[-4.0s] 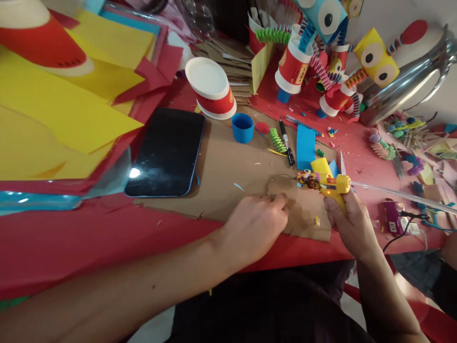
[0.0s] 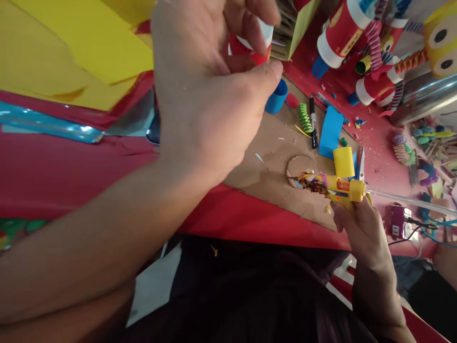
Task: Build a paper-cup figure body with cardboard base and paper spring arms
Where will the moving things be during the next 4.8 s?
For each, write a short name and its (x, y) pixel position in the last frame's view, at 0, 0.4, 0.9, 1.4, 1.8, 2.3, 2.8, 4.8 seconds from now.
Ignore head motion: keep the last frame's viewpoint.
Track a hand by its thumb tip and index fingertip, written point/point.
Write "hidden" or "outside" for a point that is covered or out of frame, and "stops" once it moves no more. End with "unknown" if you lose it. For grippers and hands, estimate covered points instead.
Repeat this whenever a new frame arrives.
yellow hot glue gun: (338, 188) (334, 171) (336, 168) (333, 178) (334, 182) (336, 192) (337, 198) (385, 204)
red and white paper cup: (251, 46) (251, 46) (251, 46) (251, 46) hidden hidden hidden (262, 36)
left hand: (281, 30)/(305, 24) (266, 59)/(235, 40) (276, 65)/(244, 48) (281, 68)/(251, 46) (289, 67)/(260, 52) (281, 75)/(266, 53) (278, 74)/(264, 66) (264, 68)/(247, 25)
right hand: (331, 205)/(334, 207) (328, 191)/(329, 187) (328, 187)/(328, 181) (328, 195)/(326, 191) (329, 200)/(327, 197) (332, 208)/(331, 206) (335, 213)/(336, 218) (364, 217)/(358, 223)

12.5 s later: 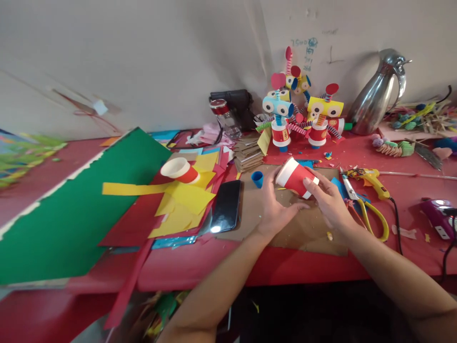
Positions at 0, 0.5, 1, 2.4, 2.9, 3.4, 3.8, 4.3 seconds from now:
red and white paper cup: (298, 178) (283, 176) (298, 196) (292, 199) (292, 199) (292, 199) (292, 199) (250, 172)
blue paper ring: (258, 179) (258, 179) (257, 178) (296, 210) stops
left hand: (310, 202)/(280, 169) (269, 175)/(274, 167) (281, 183)/(276, 173) (247, 168)/(240, 161) (244, 164)/(236, 163) (237, 156)/(234, 166) (269, 194)/(267, 156) (242, 167)/(244, 150)
right hand: (303, 178)/(298, 168) (325, 169)/(312, 166) (291, 204)/(292, 179) (306, 197)/(302, 169) (355, 155)/(335, 161) (337, 163)/(322, 168) (329, 168)/(315, 174) (322, 171)/(311, 179)

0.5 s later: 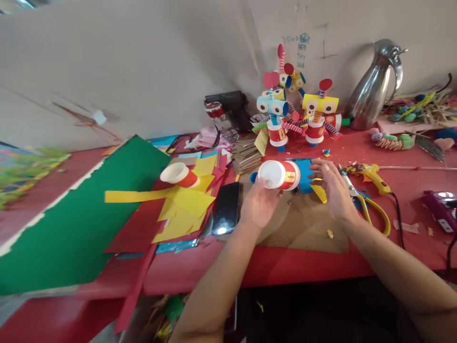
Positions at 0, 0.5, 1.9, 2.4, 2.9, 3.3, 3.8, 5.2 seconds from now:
red and white paper cup: (280, 175) (296, 195) (290, 199) (290, 199) (290, 199) (290, 199) (246, 173) (250, 175)
blue paper ring: (254, 178) (255, 179) (296, 209) (296, 209) (296, 209) (296, 209) (296, 209) (292, 206)
left hand: (265, 175)/(271, 167) (278, 183)/(273, 173) (245, 170)/(236, 163) (241, 166)/(233, 166) (233, 158)/(231, 168) (264, 195)/(262, 157) (237, 169)/(239, 152) (247, 166)/(243, 161)
right hand: (321, 166)/(309, 164) (288, 204)/(289, 179) (302, 196)/(297, 168) (350, 151)/(331, 158) (333, 160)/(319, 166) (325, 166)/(312, 172) (319, 168)/(308, 177) (286, 215)/(280, 194)

